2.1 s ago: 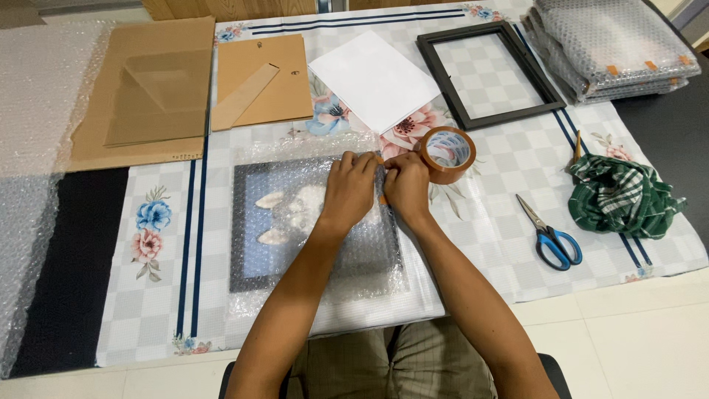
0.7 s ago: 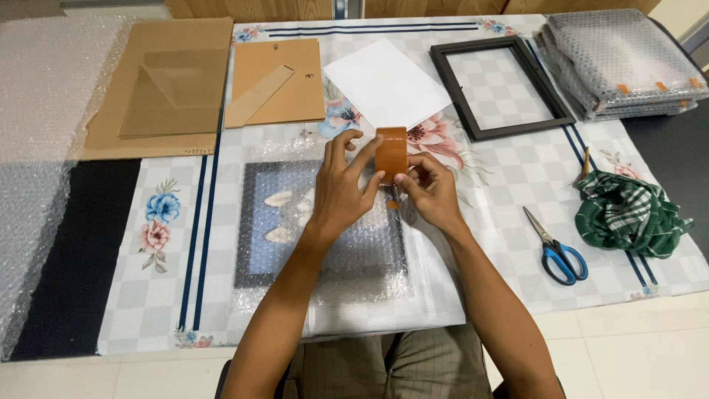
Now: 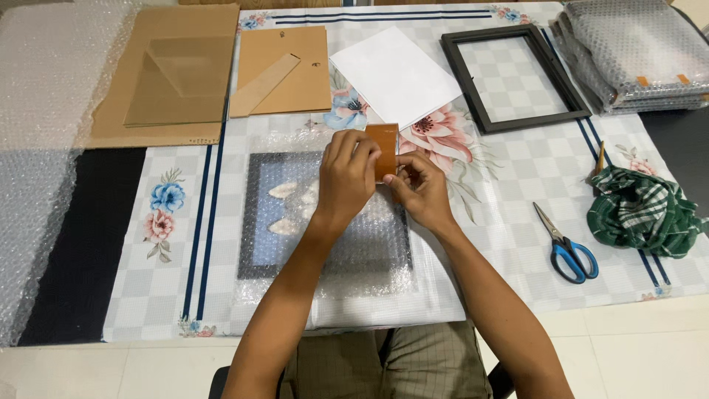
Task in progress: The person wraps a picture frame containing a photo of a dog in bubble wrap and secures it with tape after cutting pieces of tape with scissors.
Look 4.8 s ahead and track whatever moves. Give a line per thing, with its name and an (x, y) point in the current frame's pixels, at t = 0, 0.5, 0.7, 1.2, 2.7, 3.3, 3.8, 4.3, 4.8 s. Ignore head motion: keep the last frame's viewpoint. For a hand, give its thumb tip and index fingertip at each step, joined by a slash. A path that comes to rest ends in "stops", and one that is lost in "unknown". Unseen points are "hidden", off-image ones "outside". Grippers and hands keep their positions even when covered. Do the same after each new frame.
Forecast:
brown packing tape roll: (382, 151) (386, 156) (386, 157) (388, 158) (388, 157) (468, 211) (496, 221) (498, 228) (496, 230)
left hand: (378, 149)/(376, 154) (388, 154)/(380, 157) (389, 157)/(382, 158) (394, 157)/(386, 159) (371, 150)/(381, 140) (482, 216)/(489, 184) (510, 200)/(520, 202) (510, 214)/(523, 208) (511, 216)/(525, 214)
right hand: (386, 175)/(391, 165) (403, 156)/(400, 143) (400, 161)/(397, 152) (402, 159)/(403, 158) (398, 147)/(401, 152) (495, 188)/(500, 188) (556, 206)/(574, 183) (585, 266)/(587, 258) (584, 276)/(589, 246)

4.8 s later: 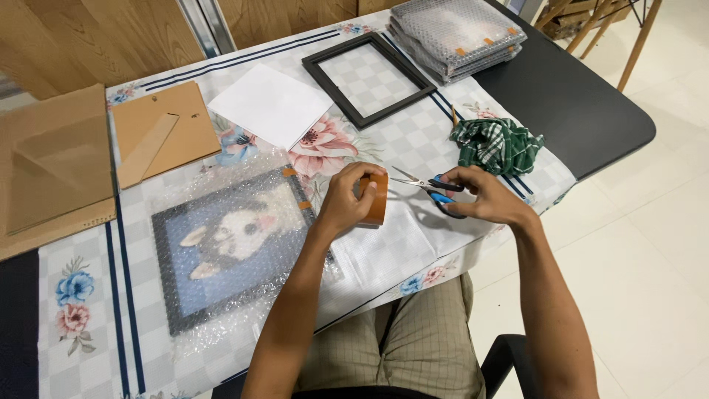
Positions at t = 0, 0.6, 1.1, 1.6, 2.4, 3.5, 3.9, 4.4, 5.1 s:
brown packing tape roll: (373, 198) (373, 196) (372, 197) (372, 199) (363, 179) (367, 173) stops
blue-handled scissors: (432, 187) (423, 185) (416, 183) (429, 180) (421, 182) stops
small piece of brown tape: hidden hidden hidden (368, 166) (348, 146) (319, 225) (317, 240) (318, 242) (323, 243)
left hand: (375, 182)/(384, 177) (372, 177)/(375, 175) (372, 176)/(373, 178) (369, 167)/(369, 166) (353, 164)/(343, 147) (296, 244)/(290, 226) (321, 265)/(312, 259) (320, 262)/(314, 246) (321, 264)/(317, 246)
right hand: (447, 208)/(443, 184) (438, 205)/(433, 181) (430, 197)/(423, 178) (435, 193)/(431, 176) (368, 188)/(373, 176) (326, 218)/(324, 218) (323, 238)/(321, 222) (324, 240)/(322, 224) (333, 243)/(327, 241)

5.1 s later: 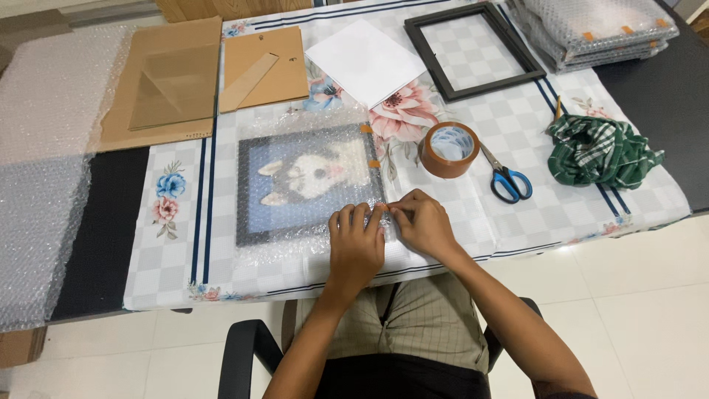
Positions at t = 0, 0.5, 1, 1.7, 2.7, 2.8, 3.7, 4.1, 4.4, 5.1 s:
brown packing tape roll: (449, 150) (449, 147) (435, 159) (439, 155) (435, 155) (436, 155) (436, 164) (440, 163) (442, 165) (443, 173)
left hand: (381, 226)/(381, 207) (421, 184)/(414, 153) (435, 187)/(439, 128) (438, 182)/(442, 159) (442, 165)/(445, 157) (440, 166)/(443, 161) (441, 174)/(443, 153) (443, 174)/(443, 157) (445, 175)/(443, 161) (446, 155)/(448, 157)
right hand: (395, 210)/(390, 207) (448, 165)/(452, 153) (450, 176)/(469, 149) (447, 167)/(449, 157) (455, 163)/(451, 166) (452, 167)/(450, 169) (451, 166)/(449, 167) (454, 168)/(452, 171) (459, 173)/(455, 174) (457, 162)/(457, 161)

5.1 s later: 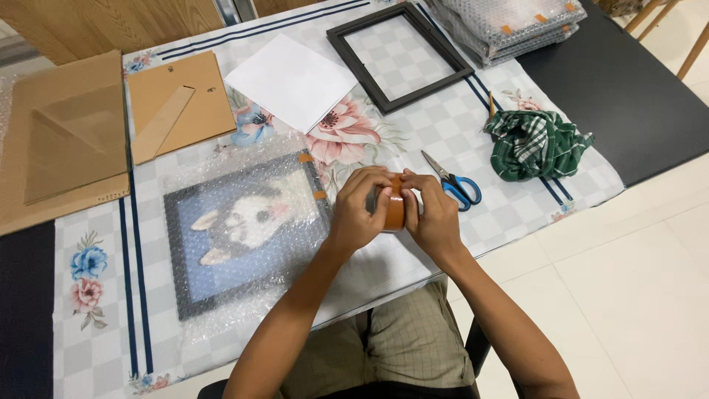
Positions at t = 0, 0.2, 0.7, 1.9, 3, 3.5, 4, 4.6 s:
brown packing tape roll: (391, 203) (392, 204) (395, 211) (392, 214) (394, 216) (396, 218) (394, 220) (400, 224)
blue-handled scissors: (451, 183) (451, 183) (451, 183) (460, 186) (444, 195) (445, 197) (445, 196) (454, 203)
left hand: (390, 186)/(393, 187) (393, 187)/(393, 189) (396, 189)/(393, 178) (391, 200)/(392, 185) (394, 201)/(393, 185) (396, 187)/(393, 190) (394, 189)/(393, 193) (399, 193)/(399, 194)
right hand: (403, 188)/(403, 188) (406, 188)/(405, 191) (409, 188)/(410, 188) (467, 207)/(461, 191) (459, 212)/(446, 191) (454, 213)/(444, 191) (456, 210)/(447, 191) (472, 223)/(464, 199)

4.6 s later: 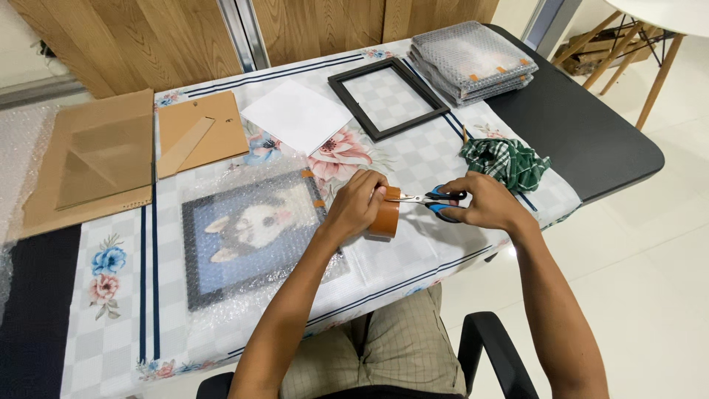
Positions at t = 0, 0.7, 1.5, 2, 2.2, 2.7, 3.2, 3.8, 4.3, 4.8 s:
brown packing tape roll: (384, 212) (382, 212) (384, 213) (387, 213) (385, 213) (371, 202) (385, 171) stops
blue-handled scissors: (430, 199) (429, 201) (432, 201) (428, 198) (423, 197) (384, 196) (337, 176) (264, 185) stops
small piece of brown tape: hidden hidden hidden (394, 182) (388, 174) (314, 183) (267, 187) (235, 167) (247, 166) (252, 165)
left hand: (383, 187)/(383, 189) (377, 188)/(384, 190) (381, 210)/(380, 184) (395, 179)/(392, 181) (382, 171)/(385, 171) (309, 187)/(307, 182) (263, 193)/(261, 185) (231, 172)/(229, 167) (242, 173)/(240, 170) (247, 172)/(244, 169)
right hand: (443, 213)/(437, 195) (438, 214)/(430, 195) (442, 214)/(436, 197) (442, 212)/(437, 195) (430, 216)/(435, 190) (374, 209)/(385, 206) (342, 194)/(353, 176) (281, 203)/(279, 205) (284, 202)/(281, 204) (288, 199)/(282, 201)

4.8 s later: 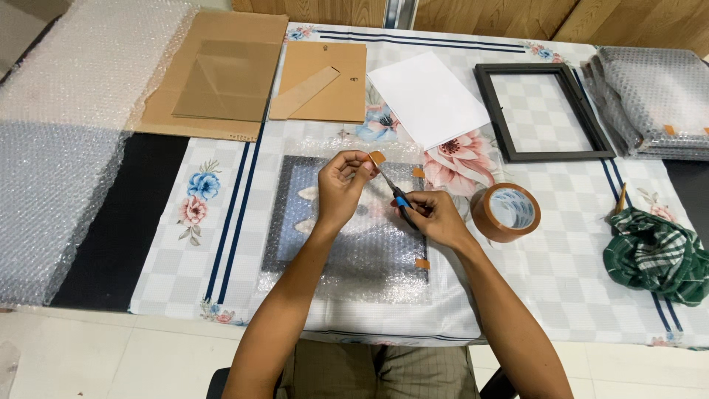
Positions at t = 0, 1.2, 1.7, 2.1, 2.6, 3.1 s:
blue-handled scissors: (399, 197) (486, 269) stops
bubble-wrapped framed dog photo: (348, 221) (348, 221) (348, 221) (347, 218) (349, 202) (361, 191)
small piece of brown tape: (377, 157) (455, 218) (472, 207) (439, 179) (450, 162) (465, 148)
left hand: (368, 163)/(366, 158) (454, 222)/(455, 211) (439, 221)/(434, 189) (278, 191)/(271, 190) (270, 185)/(267, 172) (269, 184)/(266, 168)
right hand: (400, 209)/(393, 210) (467, 231)/(470, 221) (469, 205)/(470, 201) (417, 204)/(439, 169) (421, 192)/(451, 161) (439, 186)/(471, 154)

